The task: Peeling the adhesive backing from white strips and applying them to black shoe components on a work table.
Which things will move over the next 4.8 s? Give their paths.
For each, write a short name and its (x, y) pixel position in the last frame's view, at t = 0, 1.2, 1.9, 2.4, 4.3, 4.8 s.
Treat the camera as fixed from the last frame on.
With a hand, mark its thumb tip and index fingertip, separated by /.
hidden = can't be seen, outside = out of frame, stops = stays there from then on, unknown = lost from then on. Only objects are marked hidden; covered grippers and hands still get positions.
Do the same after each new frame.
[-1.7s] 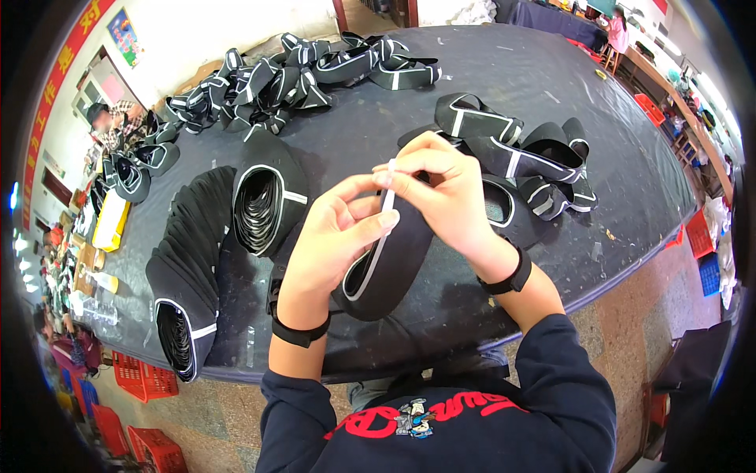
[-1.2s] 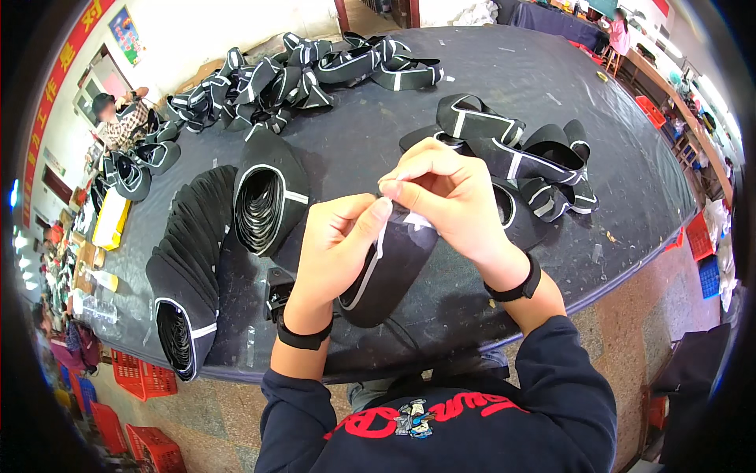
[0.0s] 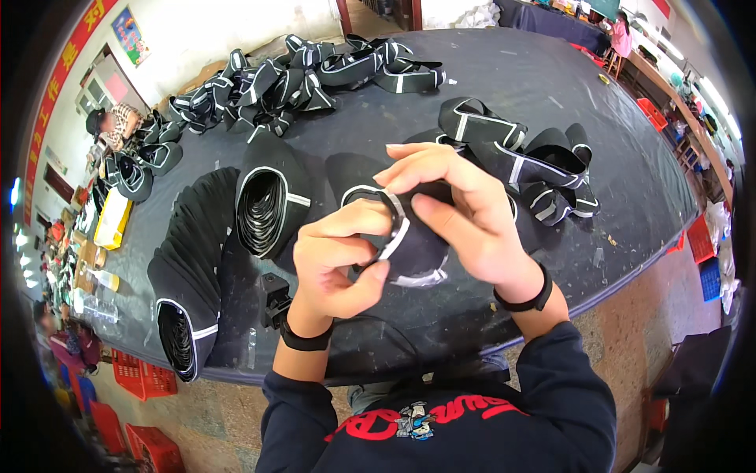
black shoe upper with white trim: (402, 225) (416, 248) (395, 297) (263, 221) (274, 191) (274, 191)
black shoe upper with white trim: (511, 215) (511, 215) (511, 215) (511, 215) (400, 234) (406, 239)
left hand: (383, 259)/(366, 262) (393, 232)/(385, 238) (390, 288)/(368, 290) (289, 284)/(274, 286) (397, 266)/(405, 243) (404, 272)/(408, 255)
right hand: (413, 205)/(399, 187) (421, 226)/(408, 227) (418, 256)/(435, 254) (258, 209)/(236, 180) (443, 255)/(432, 233) (448, 259)/(441, 242)

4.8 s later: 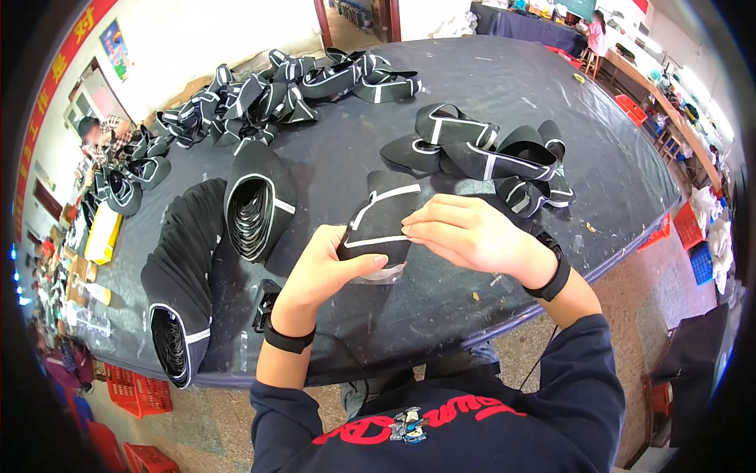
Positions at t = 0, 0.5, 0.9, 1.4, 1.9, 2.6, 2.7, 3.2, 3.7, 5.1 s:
black shoe upper with white trim: (383, 225) (389, 224) (363, 189) (326, 202) (341, 236) (361, 240) (363, 244) (364, 253) (372, 276) (386, 279)
left hand: (384, 262)/(388, 246) (395, 258)/(398, 246) (368, 211)/(375, 207) (335, 193)/(349, 216) (356, 201)/(361, 229) (373, 235)/(351, 190) (371, 233)/(348, 190) (369, 235)/(357, 196) (375, 246)/(387, 234) (369, 241)/(371, 230)
right hand: (426, 246)/(417, 231) (436, 248)/(424, 232) (417, 230)/(418, 223) (394, 254)/(395, 252) (395, 252)/(397, 248) (403, 225)/(393, 211) (401, 236)/(393, 221) (408, 244)/(399, 230) (420, 222)/(424, 216) (400, 222)/(382, 197)

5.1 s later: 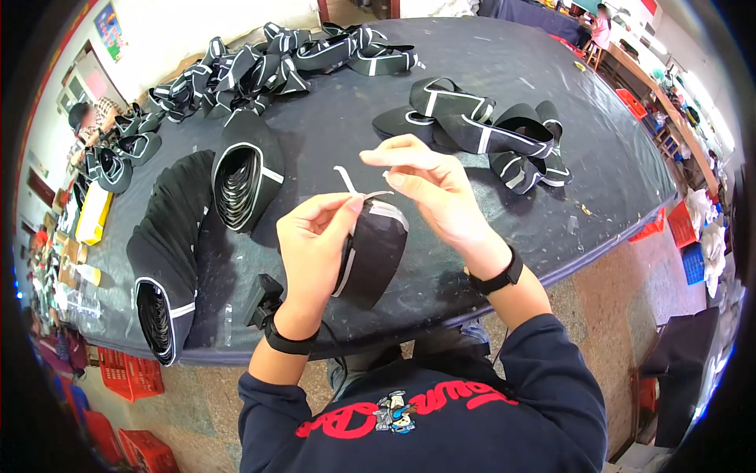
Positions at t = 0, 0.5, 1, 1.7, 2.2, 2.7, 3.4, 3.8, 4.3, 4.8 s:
black shoe upper with white trim: (372, 246) (361, 249) (349, 230) (340, 216) (368, 265) (355, 253) (361, 287) (369, 310) (354, 314) (264, 205)
left hand: (355, 206)/(358, 195) (329, 195)/(337, 191) (320, 169)/(325, 168) (312, 161)/(320, 159) (356, 235)/(334, 209) (365, 306)/(333, 294) (354, 321)/(328, 312) (331, 315)/(315, 288) (328, 334)/(308, 322) (246, 245)/(242, 241)
right hand: (388, 185)/(369, 158) (380, 200)/(365, 189) (365, 234)/(355, 208) (367, 243)/(362, 228) (376, 187)/(369, 180) (369, 268)/(371, 262) (353, 275)/(351, 257) (364, 296)/(370, 307) (356, 330)/(356, 325) (327, 266)/(296, 245)

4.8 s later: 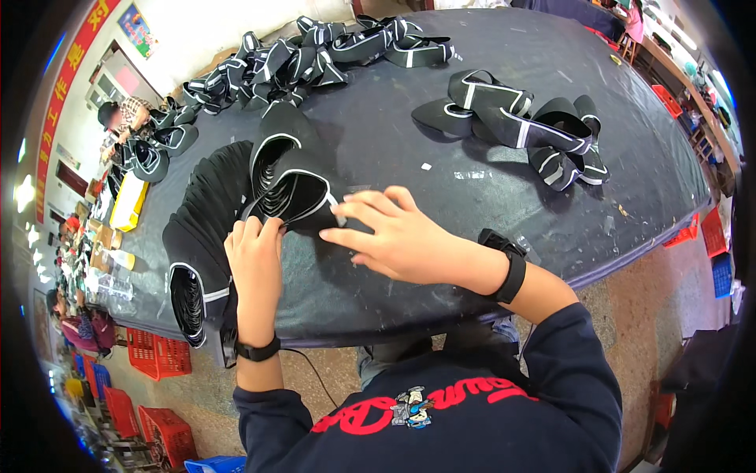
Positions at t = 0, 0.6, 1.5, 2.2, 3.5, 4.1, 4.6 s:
black shoe upper with white trim: (301, 195) (281, 158) (289, 153) stops
black shoe upper with white trim: (524, 132) (524, 132) (458, 139) (372, 229) (391, 183) (372, 183) (412, 205)
left hand: (282, 234)/(279, 230) (293, 206)/(247, 189) (327, 189)/(281, 156) (466, 250)/(428, 250) (382, 183)/(403, 188) (393, 182)/(374, 219) (407, 211)/(390, 160)
right hand: (363, 256)/(333, 235) (393, 282)/(375, 261) (468, 158)/(474, 145) (443, 211)/(436, 211) (428, 260)/(429, 252) (430, 242)/(434, 232) (445, 209)/(441, 183)

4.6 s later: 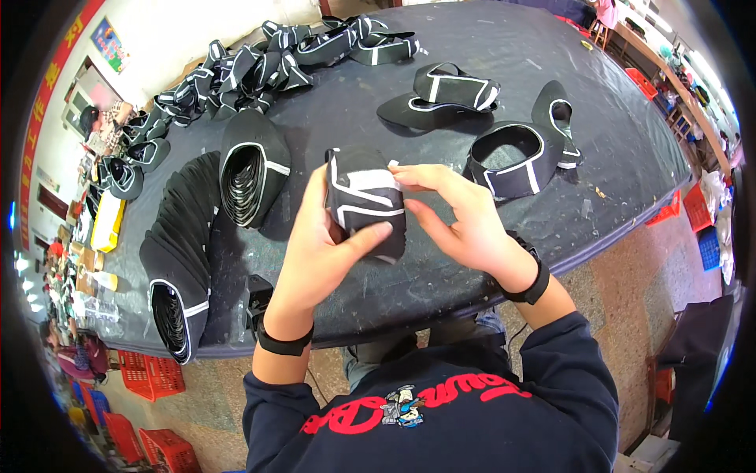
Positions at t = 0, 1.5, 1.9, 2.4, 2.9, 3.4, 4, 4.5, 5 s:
black shoe upper with white trim: (366, 203) (380, 236) (383, 236) (388, 246) (388, 244) (372, 239) (371, 221) (365, 217) (368, 226)
left hand: (372, 210)/(352, 159) (369, 213)/(381, 211) (375, 220)/(365, 198) (375, 218)/(376, 209) (364, 215)/(368, 211) (346, 194)/(352, 195) (355, 188)/(362, 189) (348, 186)/(353, 185) (360, 200)/(367, 198)
right hand: (412, 205)/(405, 179) (417, 192)/(407, 169) (406, 228)/(407, 208) (393, 195)/(383, 191) (389, 196)/(388, 203) (376, 235)/(380, 226) (384, 236)/(383, 225) (388, 235)/(379, 221) (402, 230)/(391, 215)

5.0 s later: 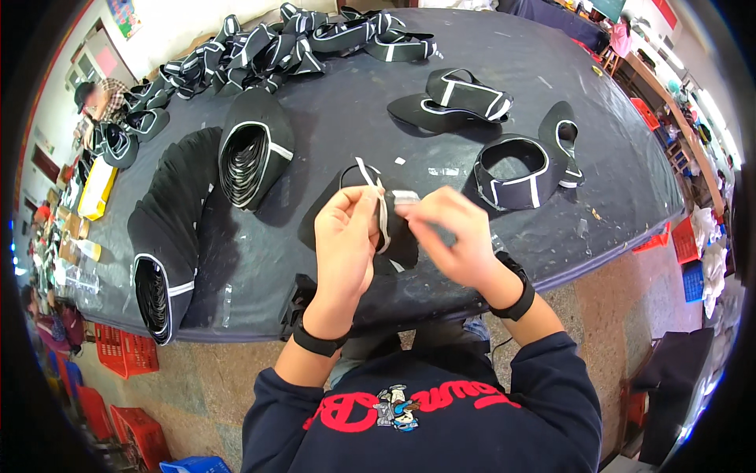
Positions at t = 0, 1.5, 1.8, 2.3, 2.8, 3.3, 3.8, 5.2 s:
black shoe upper with white trim: (384, 219) (389, 226) (397, 220) (412, 268) (392, 267) (320, 183) (264, 148) (246, 140)
black shoe upper with white trim: (516, 173) (516, 173) (516, 173) (516, 173) (516, 173) (516, 173) (516, 173) (423, 221)
left hand: (370, 192)/(377, 191) (398, 299)/(394, 294) (397, 293)/(395, 289) (373, 305)/(376, 298) (390, 289)/(369, 294) (281, 237)/(257, 226) (257, 231)/(236, 206) (392, 227)/(392, 241)
right hand: (409, 227)/(402, 212) (408, 255)/(413, 250) (415, 250)/(420, 247) (418, 266)/(409, 272) (387, 300)/(402, 299) (407, 224)/(397, 203) (458, 258)/(446, 234) (404, 272)/(401, 263)

